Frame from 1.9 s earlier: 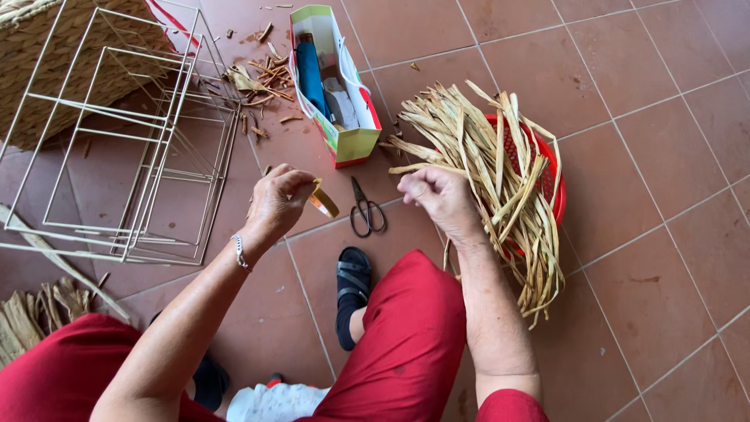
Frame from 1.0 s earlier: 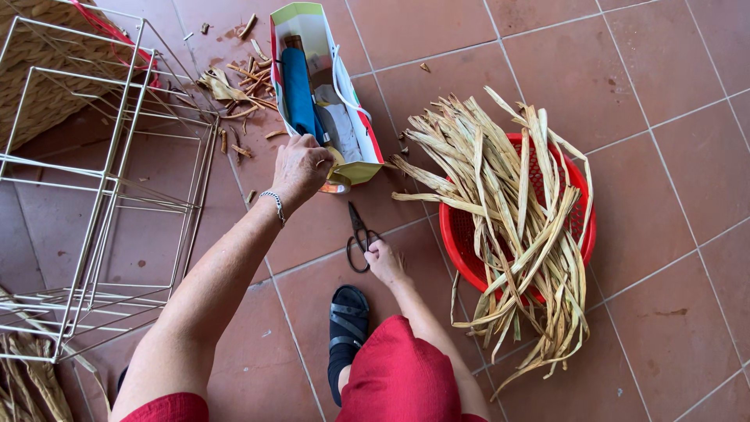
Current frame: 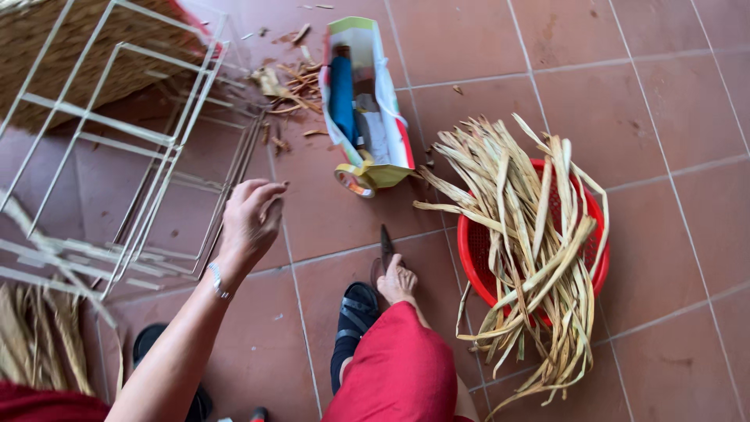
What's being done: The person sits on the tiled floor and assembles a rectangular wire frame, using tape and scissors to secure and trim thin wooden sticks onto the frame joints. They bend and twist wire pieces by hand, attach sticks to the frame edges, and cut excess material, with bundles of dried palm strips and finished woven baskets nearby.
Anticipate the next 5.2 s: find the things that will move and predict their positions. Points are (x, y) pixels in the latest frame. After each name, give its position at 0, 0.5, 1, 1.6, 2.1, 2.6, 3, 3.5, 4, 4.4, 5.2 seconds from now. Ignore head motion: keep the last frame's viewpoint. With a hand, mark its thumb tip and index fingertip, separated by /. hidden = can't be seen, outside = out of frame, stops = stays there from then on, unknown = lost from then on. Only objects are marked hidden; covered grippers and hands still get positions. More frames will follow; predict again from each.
black metal scissors: (386, 253) (392, 237) (366, 194) (301, 249) (202, 343) (204, 328) (209, 327) (198, 329) (311, 262) (346, 238) (299, 202)
large rectangular wire frame: (123, 147) (123, 147) (62, 212) outside stops
nested smaller wire frames: (143, 166) (143, 166) (81, 223) outside stops
red plastic ribbon: (202, 33) (202, 33) (202, 33) (202, 33) (202, 33) (202, 33) (202, 33) (202, 33) (218, 169) (204, 161) outside
left hand: (289, 192)/(290, 177) (26, 300)/outside outside outside outside outside outside outside (102, 240)/(121, 225) (82, 145)/(97, 159) outside
right hand: (365, 253)/(380, 233) (325, 285)/(335, 270) (169, 403)/(192, 290) outside/(86, 377) outside outside outside outside outside/(140, 374) (265, 335)/(210, 312) (57, 363)/(62, 337)

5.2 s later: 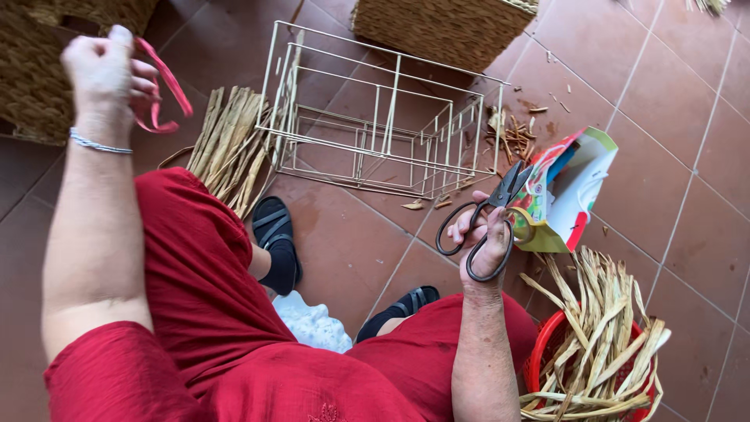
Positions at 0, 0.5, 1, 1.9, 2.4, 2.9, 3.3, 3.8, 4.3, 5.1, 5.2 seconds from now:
black metal scissors: (490, 213) (367, 190) (325, 226) (305, 208) (312, 219) (329, 239) (324, 217) (322, 215) (344, 243) (446, 269) (450, 269)
large rectangular wire frame: (381, 117) (368, 95) (393, 124) (391, 131) (393, 130) (395, 135) (395, 134) (394, 132) (384, 135) (363, 158) (365, 158)
nested smaller wire frames: (373, 131) (359, 113) (381, 134) (380, 140) (382, 138) (386, 142) (386, 141) (385, 140) (378, 143) (365, 166) (369, 164)
red plastic ribbon: (166, 88) (174, 147) stops
left hand: outside/(139, 31) (257, 107)/(254, 118) (310, 164)/(311, 169) (309, 164)/(299, 167) (308, 160)/(307, 166) (317, 173)/(312, 171) (319, 174)/(320, 173) (321, 173)/(321, 169) (324, 208)/(319, 182) (316, 134)/(328, 165) (302, 120)/(319, 152)
right hand: (507, 209)/(477, 195) (374, 173)/(352, 171) (325, 203)/(306, 219) (297, 171)/(274, 197) (304, 196)/(289, 215) (318, 213)/(307, 227) (319, 180)/(296, 207) (316, 177)/(297, 208) (332, 208)/(323, 223) (454, 232)/(452, 231) (459, 234)/(457, 233)

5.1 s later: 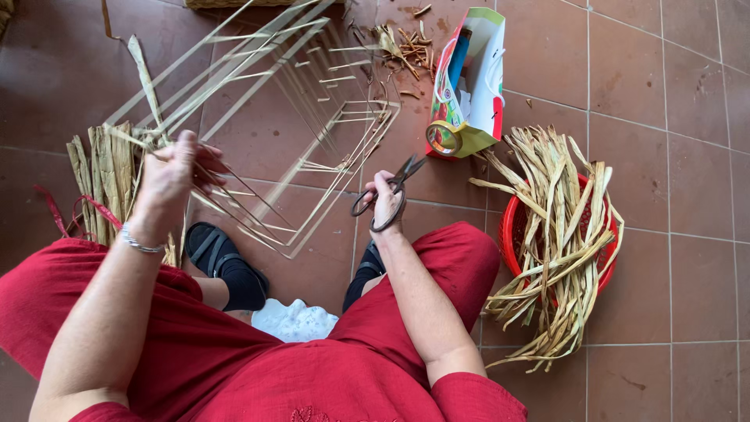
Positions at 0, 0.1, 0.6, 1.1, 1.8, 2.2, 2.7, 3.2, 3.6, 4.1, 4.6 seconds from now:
black metal scissors: (389, 191) (393, 190) (353, 193) (307, 202) (381, 191) (370, 170) (359, 144) (357, 144) (354, 145) (378, 176) (357, 174)
large rectangular wire frame: (258, 123) (260, 122) (259, 117) (266, 105) (257, 112) (227, 138) stops
nested smaller wire frames: (270, 131) (272, 128) (274, 118) (277, 113) (267, 119) (242, 145) (231, 149) stops
left hand: (191, 119)/(225, 146) (169, 111)/(209, 136) (153, 84)/(178, 108) (255, 114)/(251, 95) (288, 159)/(303, 148) (231, 170)/(236, 166) (233, 183)/(237, 176) (231, 182)/(237, 174) (236, 185)/(245, 182) (218, 170)/(221, 163) (227, 171)/(223, 150)
right hand: (379, 154)/(378, 154) (386, 154)/(386, 155) (340, 155)/(344, 149) (294, 176)/(288, 169) (383, 159)/(384, 167) (359, 155)/(380, 158) (334, 124)/(369, 122) (342, 117)/(368, 129) (338, 121)/(370, 127) (356, 162)/(380, 175) (340, 159)/(368, 164)

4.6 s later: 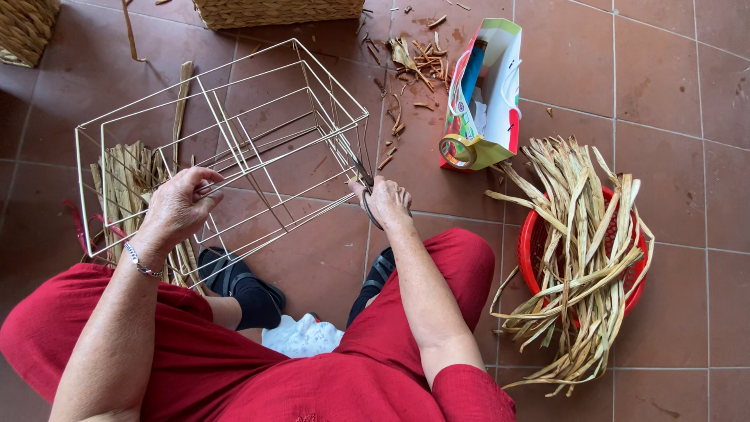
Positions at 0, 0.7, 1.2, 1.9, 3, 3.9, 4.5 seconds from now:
black metal scissors: (367, 188) (356, 185) (345, 236) (330, 227) (323, 256) stops
large rectangular wire frame: (225, 159) (228, 160) (226, 160) (221, 114) (226, 121) (288, 163) (332, 196)
nested smaller wire frames: (232, 170) (230, 170) (220, 177) (195, 107) (102, 174) stops
left hand: (230, 192)/(226, 172) (235, 189)/(237, 181) (233, 181)/(225, 175) (241, 137)/(239, 113) (120, 176)/(118, 177) outside/(12, 202) (182, 220)/(189, 221)
right hand: (344, 177)/(374, 181) (341, 163)/(361, 180) (330, 251)/(345, 225) (319, 237)/(328, 229) (360, 99)/(362, 97) (585, 238)/(574, 226) (601, 305)/(535, 234)

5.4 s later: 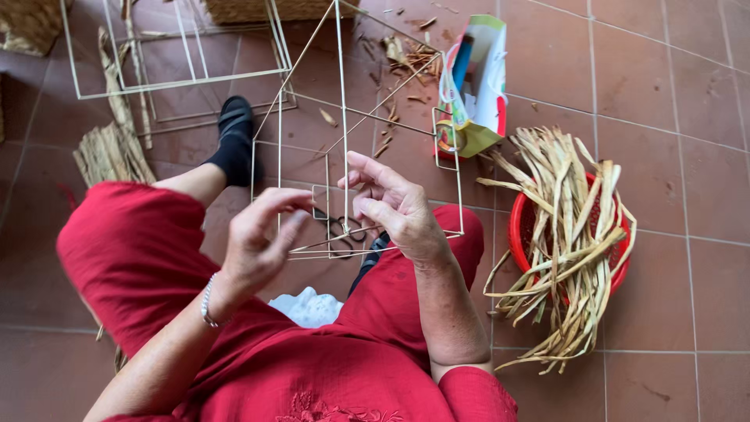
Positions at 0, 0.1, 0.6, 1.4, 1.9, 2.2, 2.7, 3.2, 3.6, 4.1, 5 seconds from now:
large rectangular wire frame: (355, 135) (345, 133) (335, 135) (328, 131) (335, 131) (331, 130) (335, 133) stops
thin dried palm tie: (345, 226) (345, 226) (305, 213) (304, 212) (308, 213) (305, 213) (308, 216) (304, 217) (304, 219) (300, 219) (294, 224)
left hand: (302, 218)/(305, 194) (317, 232)/(317, 207) (309, 230)/(309, 215) (309, 232)/(314, 218) (310, 232)/(326, 225) (309, 228)/(329, 218) (302, 222)/(313, 211) (301, 224)/(312, 212) (298, 220)/(313, 210) (297, 228)/(287, 216) (302, 244)/(299, 234)
right hand: (366, 204)/(354, 156) (350, 207)/(336, 161) (330, 212)/(310, 193) (331, 213)/(325, 196) (328, 219)/(326, 207) (326, 216)/(320, 203) (332, 215)/(326, 212) (322, 210)/(322, 209) (328, 224)/(313, 217) (329, 226)/(313, 220) (327, 232)/(322, 224)

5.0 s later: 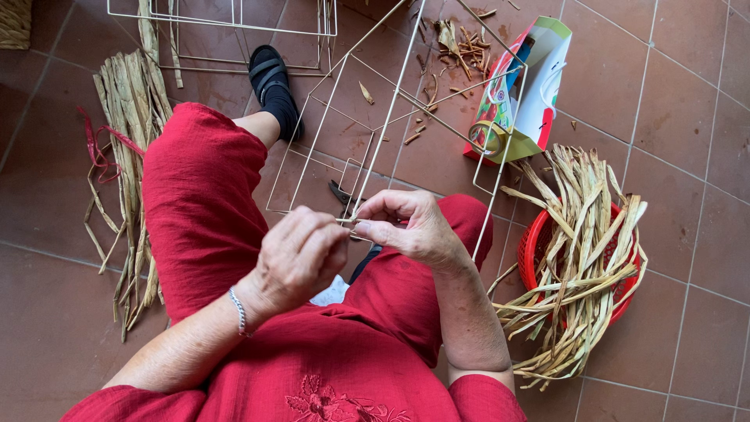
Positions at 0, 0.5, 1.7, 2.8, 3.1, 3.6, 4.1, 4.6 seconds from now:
thin dried palm tie: (345, 220) (334, 213) (364, 213) (361, 214) (354, 210) (347, 208) (379, 213) (377, 210)
left hand: (341, 238)/(343, 229) (335, 226)/(330, 207) (346, 212)/(362, 208) (350, 226)/(351, 212) (342, 217)/(340, 208) (323, 217)/(320, 218) (339, 232)/(338, 222) (322, 239)/(318, 228)
right hand: (366, 229)/(361, 220) (359, 220)/(362, 218) (363, 221)/(364, 197) (375, 230)/(381, 213) (362, 220)/(360, 210) (366, 213)/(367, 200) (344, 234)/(348, 215) (349, 218)/(350, 199)

